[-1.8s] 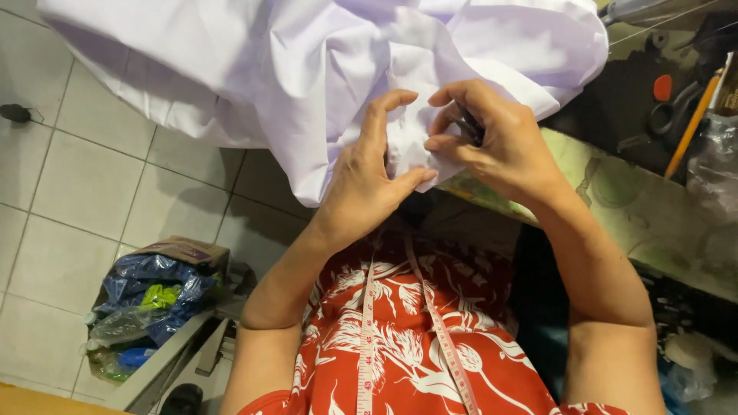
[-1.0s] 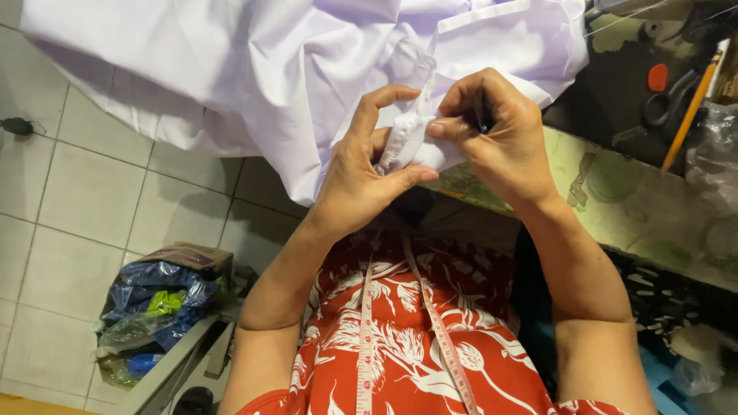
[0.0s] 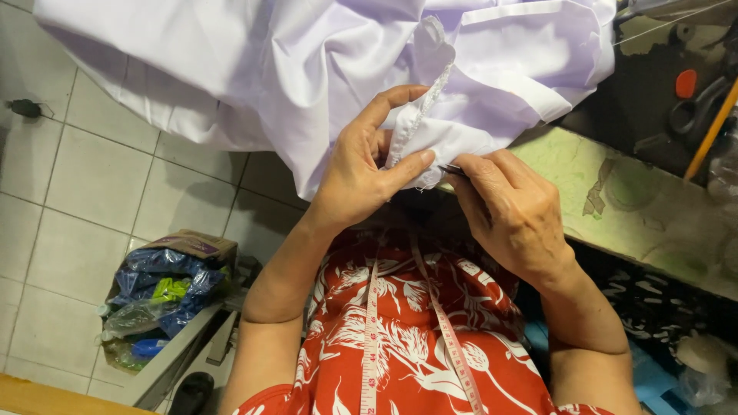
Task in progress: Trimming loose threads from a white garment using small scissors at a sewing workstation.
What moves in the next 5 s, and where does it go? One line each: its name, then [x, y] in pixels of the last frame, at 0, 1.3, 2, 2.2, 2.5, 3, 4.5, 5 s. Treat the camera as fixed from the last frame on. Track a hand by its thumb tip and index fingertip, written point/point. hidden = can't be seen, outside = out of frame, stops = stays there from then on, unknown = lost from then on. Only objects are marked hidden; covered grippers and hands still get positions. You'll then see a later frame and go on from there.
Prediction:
small black thread snips: [459, 173] [458, 176] [465, 174] [464, 174] [464, 175] [460, 184] [460, 171] [458, 189]
left hand: [435, 156]/[428, 94] [436, 160]/[425, 98] [442, 162]/[427, 102] [442, 164]/[427, 103] [442, 164]/[428, 105] [447, 170]/[437, 110] [440, 157]/[423, 98] [440, 155]/[423, 105]
right hand: [453, 173]/[457, 162] [448, 179]/[452, 164] [457, 176]/[462, 162] [458, 177]/[461, 162] [459, 175]/[461, 164] [455, 181]/[456, 172] [458, 167]/[459, 159] [451, 183]/[456, 179]

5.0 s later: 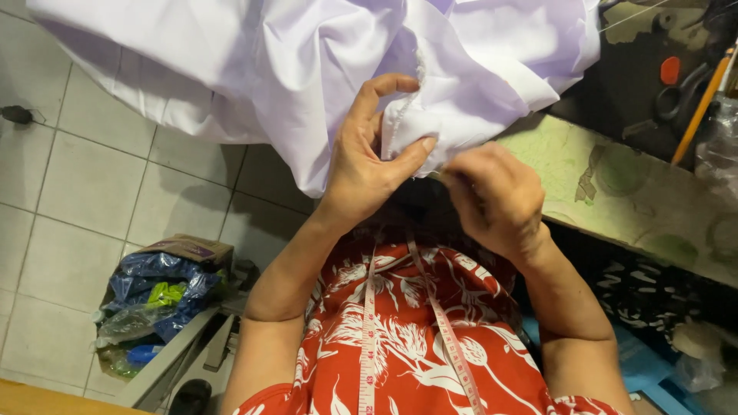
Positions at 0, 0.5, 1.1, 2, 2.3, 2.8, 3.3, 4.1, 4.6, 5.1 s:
small black thread snips: [452, 175] [476, 172] [496, 166] [451, 148] [452, 148] [449, 152] [454, 152] [461, 154] [495, 159] [485, 162]
right hand: [445, 170]/[450, 166] [448, 155]/[460, 156] [447, 166]/[474, 140] [449, 147]/[452, 140] [451, 148]/[453, 141] [450, 150]/[450, 143] [458, 162]/[458, 155] [455, 156]/[456, 143] [452, 144]/[467, 143] [435, 165]/[450, 132]

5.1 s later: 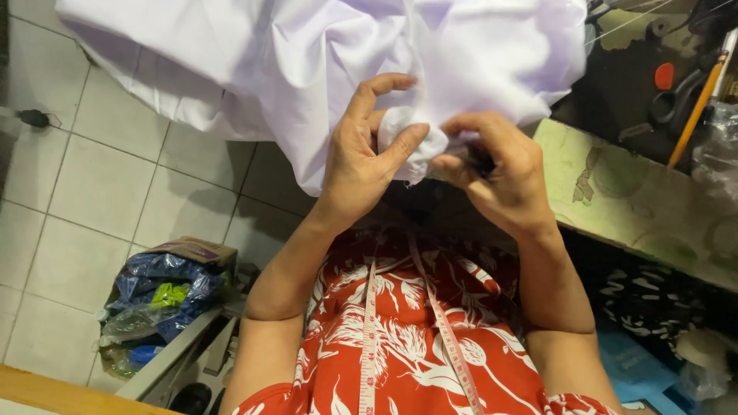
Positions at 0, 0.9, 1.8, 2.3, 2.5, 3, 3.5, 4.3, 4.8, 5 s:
white garment: [327, 65] [332, 50] [332, 50] [336, 33] [341, 22] [341, 17] [342, 19] [335, 17] stops
small black thread snips: [481, 159] [507, 118] [496, 89] [498, 102] [494, 106] [487, 102] [480, 105] [457, 105] [457, 107] [450, 111]
left hand: [427, 129]/[412, 87] [428, 117]/[434, 101] [431, 126]/[433, 55] [424, 107]/[417, 40] [433, 119]/[426, 43] [428, 111]/[439, 101] [435, 107]/[432, 77] [430, 109]/[426, 85] [429, 108]/[425, 81] [428, 111]/[424, 79]
right hand: [432, 162]/[447, 131] [444, 122]/[467, 90] [461, 91]/[465, 87] [464, 102]/[468, 97] [453, 105]/[455, 92] [451, 102]/[453, 81] [458, 110]/[460, 89] [455, 108]/[454, 99] [446, 112]/[446, 102] [441, 116]/[441, 105]

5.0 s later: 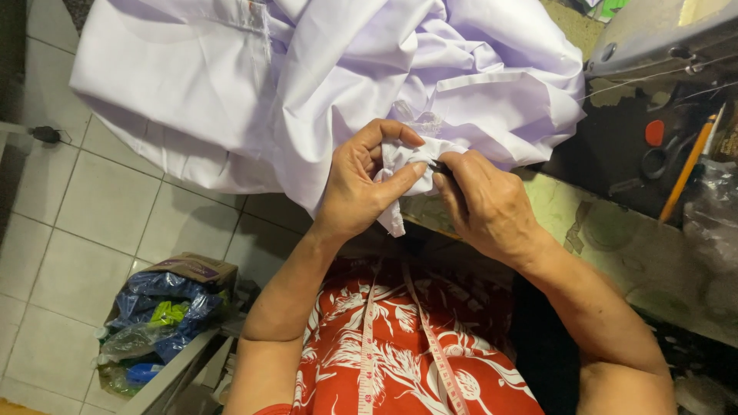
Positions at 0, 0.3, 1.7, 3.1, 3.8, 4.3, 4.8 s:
small black thread snips: [444, 169] [460, 170] [459, 173] [453, 171] [446, 171] [457, 172] [454, 177]
right hand: [435, 174]/[436, 163] [445, 171]/[446, 157] [440, 175]/[438, 164] [443, 176]/[441, 162] [451, 173]/[443, 161] [443, 172]/[442, 163] [442, 179]/[441, 165]

